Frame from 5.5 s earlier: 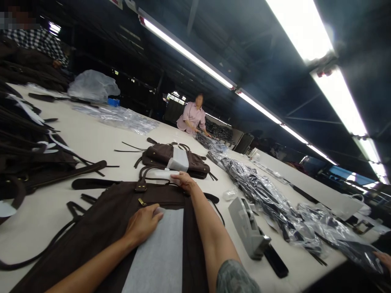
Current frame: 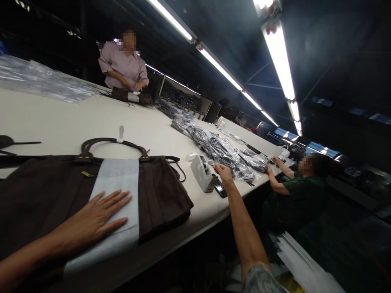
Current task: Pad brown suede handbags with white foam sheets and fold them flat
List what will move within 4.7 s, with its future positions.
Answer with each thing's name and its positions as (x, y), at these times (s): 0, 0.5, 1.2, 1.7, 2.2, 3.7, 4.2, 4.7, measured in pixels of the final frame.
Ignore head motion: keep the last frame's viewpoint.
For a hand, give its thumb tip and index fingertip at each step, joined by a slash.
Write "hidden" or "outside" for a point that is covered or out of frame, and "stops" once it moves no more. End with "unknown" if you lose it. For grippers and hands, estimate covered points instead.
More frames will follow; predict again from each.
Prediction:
piece of clear tape: hidden (219, 181) (215, 193) (117, 226) (119, 234) (119, 228) stops
piece of clear tape: hidden hidden hidden hidden hidden hidden (215, 175) (214, 192)
right hand: (214, 163)/(215, 169) (220, 180)/(220, 186) (216, 192)/(215, 197) (117, 220)/(115, 227) (120, 229)/(138, 207) (211, 169)/(213, 174) (217, 176)/(218, 180) (214, 189)/(212, 194)

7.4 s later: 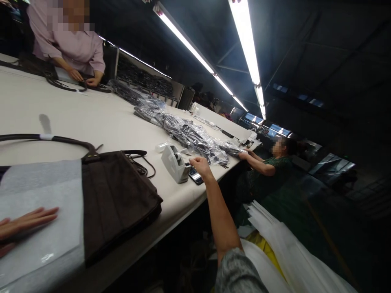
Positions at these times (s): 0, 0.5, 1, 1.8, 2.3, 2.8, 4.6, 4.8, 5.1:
white foam sheet: hidden outside (10, 246) (8, 241) hidden hidden outside stops
piece of clear tape: (188, 163) (185, 173) (162, 189) (62, 253) hidden hidden (42, 257) stops
right hand: (188, 160)/(189, 165) (185, 175)/(186, 179) unknown

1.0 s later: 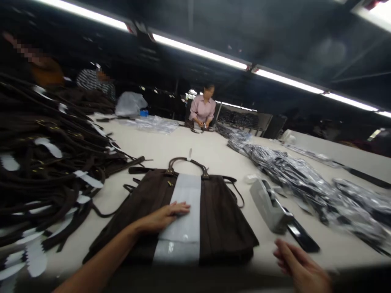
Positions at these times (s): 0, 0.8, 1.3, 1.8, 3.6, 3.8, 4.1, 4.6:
piece of clear tape: (253, 225) (191, 236) hidden hidden (189, 232) (189, 232) (189, 232) hidden
left hand: (177, 219)/(189, 212) (185, 222)/(191, 210) unknown

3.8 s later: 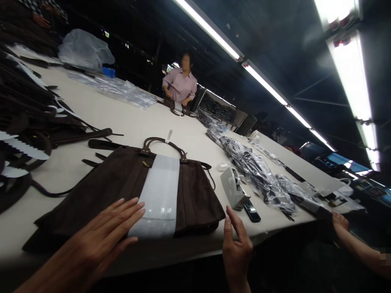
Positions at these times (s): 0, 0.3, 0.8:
left hand: (130, 237)/(144, 211) (137, 239)/(163, 224) (155, 242)/(167, 211)
right hand: (229, 220)/(229, 208) (227, 210)/(227, 204) (222, 196)/(211, 199)

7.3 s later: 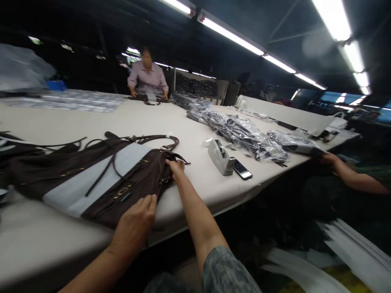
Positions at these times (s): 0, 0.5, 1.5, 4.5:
brown suede handbag: (98, 179) (100, 181) (131, 176) (125, 192)
white foam sheet: (98, 177) (97, 179) (136, 172) (133, 178)
left hand: (140, 213)/(153, 198) (139, 238)/(154, 221) (133, 200)/(146, 190) (69, 191)/(69, 192)
right hand: (164, 161)/(169, 162) (160, 162)/(165, 165) (176, 158)/(174, 158) (74, 172)/(77, 163)

